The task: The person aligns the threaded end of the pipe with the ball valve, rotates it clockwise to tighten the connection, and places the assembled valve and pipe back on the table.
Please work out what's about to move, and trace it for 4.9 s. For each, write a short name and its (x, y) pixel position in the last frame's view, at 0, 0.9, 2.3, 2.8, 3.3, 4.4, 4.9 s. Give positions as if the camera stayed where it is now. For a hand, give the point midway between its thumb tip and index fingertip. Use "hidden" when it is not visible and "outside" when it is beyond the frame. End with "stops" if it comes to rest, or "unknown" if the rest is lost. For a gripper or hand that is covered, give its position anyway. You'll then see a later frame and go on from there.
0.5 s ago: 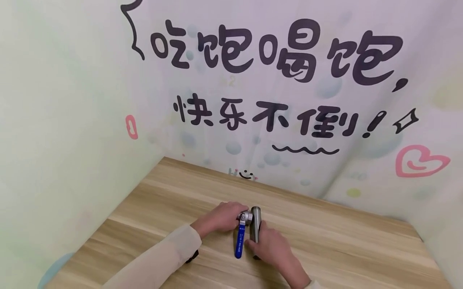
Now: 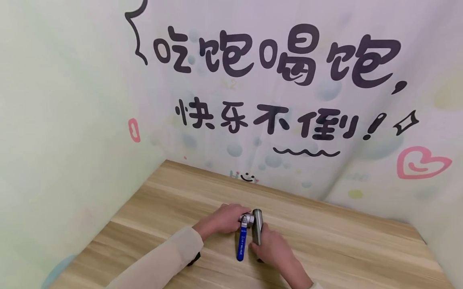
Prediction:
steel ball valve with blue handle: (244, 227) (243, 223) (242, 199) (240, 197) (241, 198) (234, 203) (231, 201)
threaded steel pipe: (258, 234) (262, 228) (276, 202) (279, 202) (281, 202) (273, 205) (269, 207)
left hand: (244, 216) (241, 215) (242, 194) (241, 190) (243, 190) (236, 194) (234, 194)
right hand: (255, 237) (263, 236) (279, 204) (285, 203) (287, 205) (283, 205) (279, 209)

